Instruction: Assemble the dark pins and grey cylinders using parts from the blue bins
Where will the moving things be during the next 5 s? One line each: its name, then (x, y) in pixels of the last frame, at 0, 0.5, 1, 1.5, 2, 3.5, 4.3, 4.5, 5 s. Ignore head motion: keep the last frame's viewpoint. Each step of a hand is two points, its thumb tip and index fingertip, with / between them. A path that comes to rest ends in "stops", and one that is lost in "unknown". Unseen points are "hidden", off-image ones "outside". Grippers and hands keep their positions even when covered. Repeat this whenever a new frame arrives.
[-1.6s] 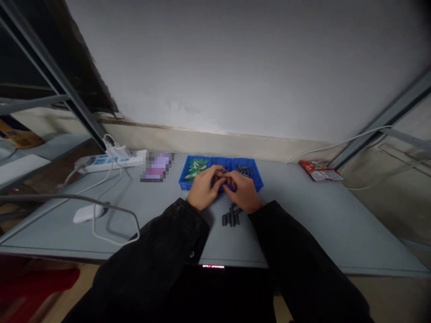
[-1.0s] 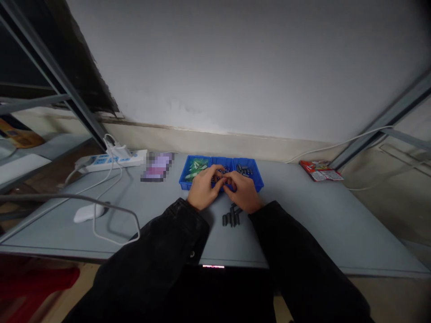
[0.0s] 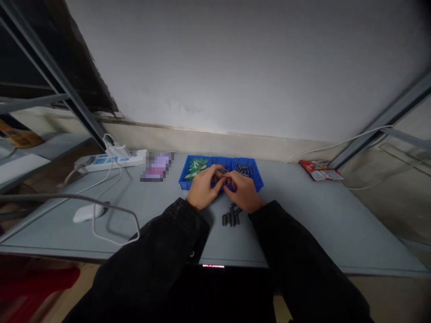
grey cylinder: (223, 176) (223, 175) (223, 175) (223, 175) (223, 176) (232, 199) hidden hidden hidden
left hand: (225, 179)/(225, 171) (225, 179)/(225, 171) (225, 179)/(225, 171) (225, 179)/(225, 171) (225, 180)/(225, 171) (235, 202)/(234, 198) (238, 206)/(234, 202) (237, 206)/(234, 204) (238, 202)/(235, 199)
right hand: (225, 184)/(223, 180) (226, 184)/(223, 181) (226, 184)/(222, 181) (226, 185)/(222, 180) (227, 184)/(222, 178) (247, 164)/(248, 161) (237, 168)/(237, 172) stops

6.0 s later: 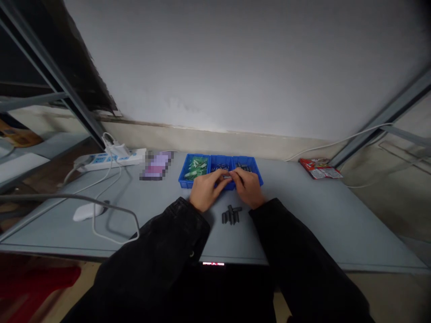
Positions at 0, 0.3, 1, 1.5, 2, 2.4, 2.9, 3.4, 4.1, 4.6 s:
right hand: (232, 173)/(231, 181) (231, 173)/(230, 180) (228, 176)/(228, 182) (227, 177)/(228, 179) (228, 177)/(227, 175) (228, 176)/(229, 175) (229, 176)/(228, 173) (226, 179)/(225, 176) (230, 177)/(227, 174) (228, 176)/(225, 178)

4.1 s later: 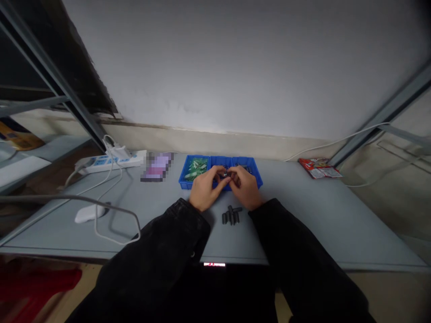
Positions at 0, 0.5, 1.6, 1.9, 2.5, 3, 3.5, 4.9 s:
left hand: (229, 179)/(226, 173) (225, 176)/(224, 178) (225, 176)/(225, 180) (225, 177)/(225, 183) (225, 177)/(225, 183) (229, 182)/(228, 184) (224, 177)/(225, 180) (229, 182)/(232, 179)
right hand: (229, 178)/(227, 175) (228, 177)/(224, 179) (227, 178)/(225, 174) (228, 177)/(225, 180) (228, 176)/(225, 179) (231, 174)/(229, 183) (229, 177)/(225, 174) (240, 169)/(236, 171)

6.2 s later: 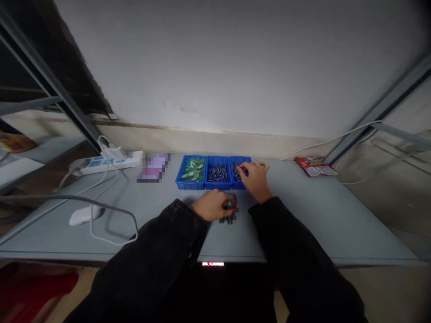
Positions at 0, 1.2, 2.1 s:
grey cylinder: (235, 209) (230, 200) (222, 177)
left hand: (234, 211)/(234, 209) (235, 203)/(231, 201) (226, 181)/(225, 177)
right hand: (239, 166)/(239, 172) (229, 172)/(236, 184) (228, 175)/(225, 178)

